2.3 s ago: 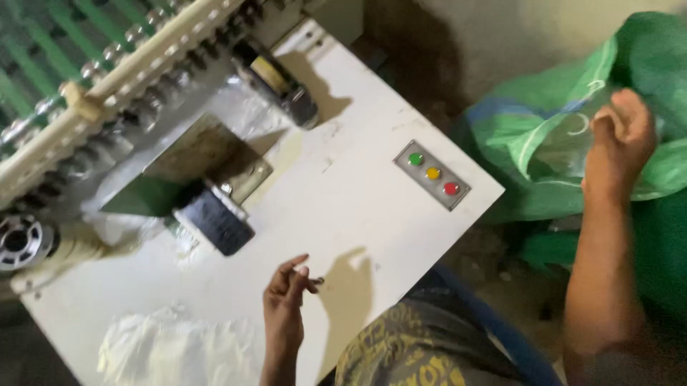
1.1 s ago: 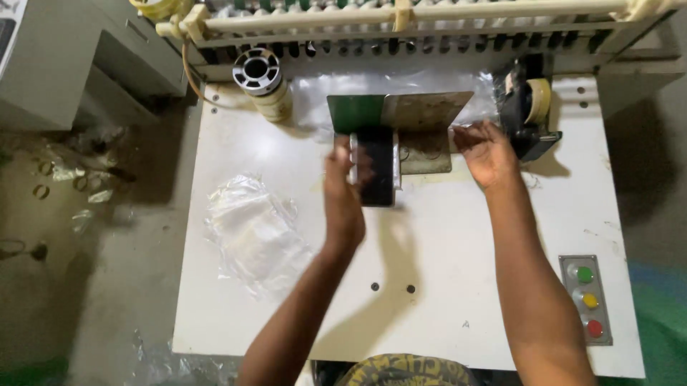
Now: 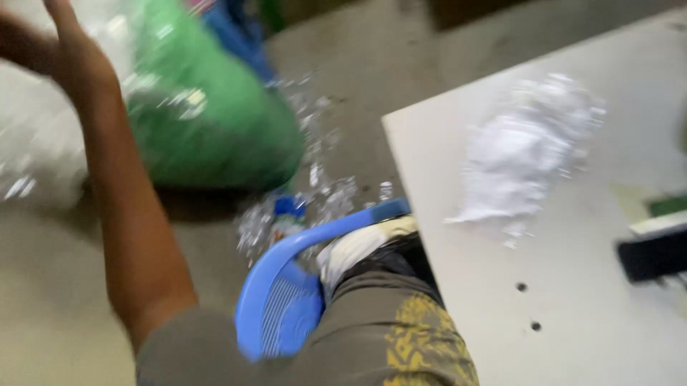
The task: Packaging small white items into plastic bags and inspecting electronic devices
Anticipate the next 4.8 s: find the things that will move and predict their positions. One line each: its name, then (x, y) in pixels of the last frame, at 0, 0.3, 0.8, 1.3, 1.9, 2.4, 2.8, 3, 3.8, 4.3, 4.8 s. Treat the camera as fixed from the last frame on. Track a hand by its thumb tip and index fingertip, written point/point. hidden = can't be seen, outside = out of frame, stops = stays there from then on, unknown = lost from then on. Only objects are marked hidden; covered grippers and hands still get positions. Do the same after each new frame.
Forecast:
stack of clear plastic bags: outside outside outside outside (659, 339) (634, 382) (571, 332) (577, 346) (478, 344) (559, 340) (543, 342)
left hand: (76, 26)/(19, 22) (656, 144)/(631, 146) outside outside (627, 329)/(657, 270) (503, 301)/(535, 298) (573, 281)/(558, 305) (525, 331)/(540, 318) (485, 329)/(487, 317) (565, 327)/(567, 276) (562, 268)/(587, 249)
right hand: outside outside outside outside (640, 350)/(656, 351) outside (599, 360)/(612, 343) (556, 378)/(583, 366) (503, 372)/(472, 333) (560, 357)/(584, 360) (550, 347)/(563, 343)

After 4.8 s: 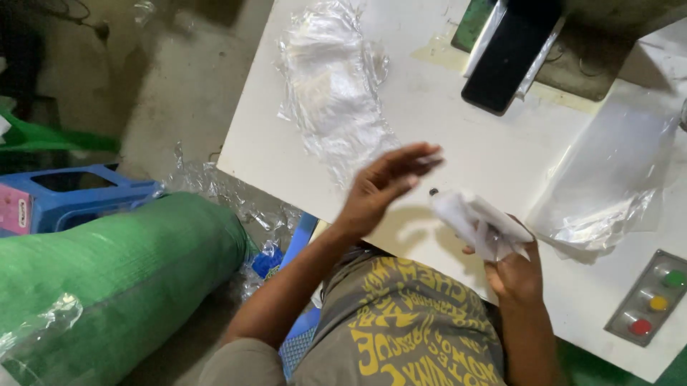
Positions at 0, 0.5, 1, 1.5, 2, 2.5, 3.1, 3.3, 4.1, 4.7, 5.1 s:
stack of clear plastic bags: (478, 223) (475, 212) (489, 213) (467, 176) (462, 192) (460, 192) (452, 207) (450, 221) (527, 223) (488, 159) (497, 184)
small clear wrapper bag: hidden (374, 167) (471, 167) (463, 167) (468, 192) (476, 188) (461, 202) (456, 221) hidden hidden hidden
left hand: (419, 175)/(422, 143) (372, 151)/(377, 153) (455, 199)/(463, 167) (495, 225)/(511, 221) (470, 205)/(476, 167) (457, 207)/(471, 168) (450, 210)/(454, 168) (450, 212)/(450, 193) (501, 199)/(529, 203) (466, 167)/(510, 158) (482, 208)/(513, 203)
right hand: (481, 226)/(488, 212) (480, 217)/(485, 195) (509, 241)/(516, 210) (486, 207)/(489, 199) (472, 195)/(475, 183) (442, 223)/(466, 186) (470, 208)/(484, 182) (466, 212)/(471, 197) (546, 210)/(556, 202) outside outside

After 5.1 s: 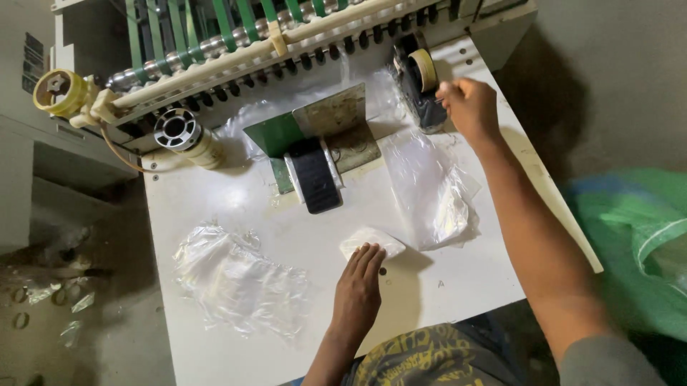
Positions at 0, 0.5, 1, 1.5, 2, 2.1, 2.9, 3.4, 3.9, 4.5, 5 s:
stack of clear plastic bags: (371, 244) (387, 237) (447, 228) stops
stack of clear plastic bags: (429, 190) (429, 190) (429, 190) (428, 195) (409, 194) (421, 295) (390, 346) (383, 277) (376, 286) (389, 236) (387, 241)
small clear wrapper bag: hidden hidden hidden hidden hidden hidden hidden hidden hidden (283, 309) (333, 267)
left hand: (372, 269)/(382, 250) (392, 262)/(398, 252) (384, 225)/(367, 200) (380, 192)/(394, 193) (394, 238)/(390, 235) (382, 272)/(391, 266) (371, 366)/(361, 345) (363, 285)/(331, 268) (311, 296)/(285, 277) (269, 300)/(279, 298) (320, 298)/(335, 290)
right hand: (441, 88)/(436, 102) (404, 262)/(409, 252) (445, 187)/(468, 170) (430, 183)/(432, 174) (438, 251)/(425, 219) (458, 300)/(420, 284) (408, 337)/(387, 342) (391, 277)/(390, 264) (378, 299)/(372, 283) (390, 248)/(388, 237) (388, 251)/(385, 238)

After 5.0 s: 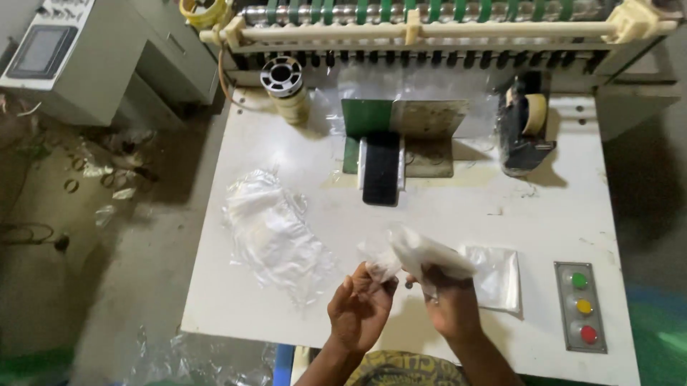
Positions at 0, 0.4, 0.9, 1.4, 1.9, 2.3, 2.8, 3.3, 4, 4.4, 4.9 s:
stack of clear plastic bags: (432, 257) (406, 248) (399, 253) (406, 271) (399, 265) (407, 268) (409, 307) (415, 319) (408, 259) (420, 259) (445, 258)
small clear wrapper bag: (378, 257) (395, 245) (399, 253) (406, 271) (404, 262) (407, 268) hidden hidden hidden hidden hidden
left hand: (357, 280)/(370, 279) (400, 267)/(405, 259) (432, 298)/(435, 288) (408, 283)/(396, 245) (401, 286)/(396, 249) (395, 274)/(389, 244) (410, 294)/(402, 282) (408, 298)/(408, 295) (396, 278)/(416, 269) (410, 271)/(423, 262) (451, 287)/(459, 284)
right hand: (429, 267)/(429, 253) (408, 265)/(418, 249) (420, 269)/(422, 276) (423, 259)/(417, 256) (392, 305)/(399, 266) (411, 273)/(419, 240) (412, 293)/(413, 288) (420, 299)/(422, 301) (549, 122)/(534, 142) (543, 159)/(542, 168) (456, 290)/(464, 284)

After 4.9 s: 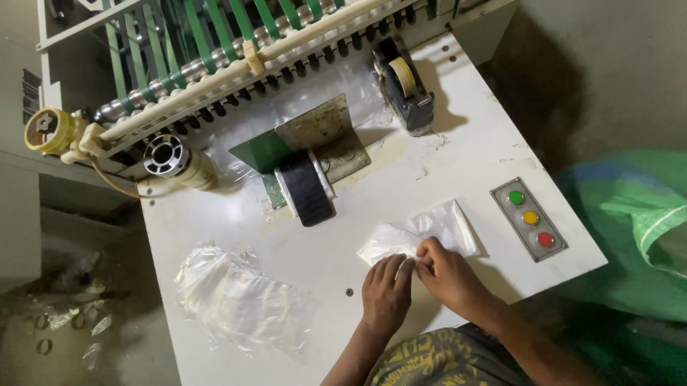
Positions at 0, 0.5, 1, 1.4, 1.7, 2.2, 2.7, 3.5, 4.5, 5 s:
stack of clear plastic bags: (445, 227) (445, 227) (457, 233) outside hidden hidden hidden hidden hidden hidden
stack of clear plastic bags: (389, 244) (421, 267) (444, 237) outside hidden hidden hidden hidden hidden hidden
stack of clear plastic bags: hidden hidden hidden hidden hidden (255, 131) (238, 124) (208, 212) (401, 327) (380, 321)
stack of clear plastic bags: hidden hidden hidden hidden hidden (353, 91) (324, 89) (415, 188) stops
left hand: (403, 269)/(409, 263) (399, 257)/(411, 259) (443, 265)/(416, 242) (462, 270)/(469, 257) (437, 273)/(444, 260) (201, 194)/(214, 183) (226, 134)/(236, 150) (225, 222)/(213, 224) (364, 330)/(358, 325) (359, 349)/(357, 383)
right hand: (413, 267)/(418, 258) (432, 276)/(431, 270) (461, 239)/(469, 235) outside outside (409, 145)/(406, 133) (343, 67)/(357, 88) (433, 233)/(423, 209) (397, 329)/(394, 310) (407, 309)/(391, 274)

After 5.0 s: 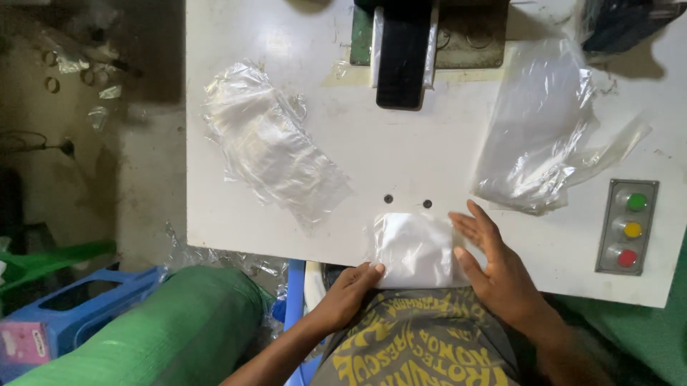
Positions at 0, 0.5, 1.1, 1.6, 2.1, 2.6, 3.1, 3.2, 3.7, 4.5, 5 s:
stack of clear plastic bags: (416, 250) (414, 271) (417, 212) (453, 199) (386, 243) (434, 222) (396, 192) (404, 197) (422, 194) (417, 213) (418, 251)
small clear wrapper bag: hidden hidden hidden (311, 190) (343, 204) (387, 190) (396, 192) (403, 198) (422, 194) (417, 213) (417, 251)
left hand: (383, 265)/(366, 291) (398, 275)/(394, 251) (400, 215)/(391, 183) (321, 191)/(308, 179) (367, 213)/(374, 213) (388, 220)/(391, 188) (444, 247)/(468, 233) (456, 255)/(478, 237) (417, 209)/(399, 169) (411, 219)/(399, 176) (410, 234)/(407, 218)
right hand: (454, 255)/(453, 211) (449, 255)/(410, 248) (422, 232)/(434, 206) (449, 208)/(453, 199) (398, 238)/(395, 208) (438, 220)/(432, 201) (443, 200)/(438, 196) (445, 205)/(436, 197) (465, 176)/(464, 154) (424, 210)/(426, 184) (425, 228)/(424, 228)

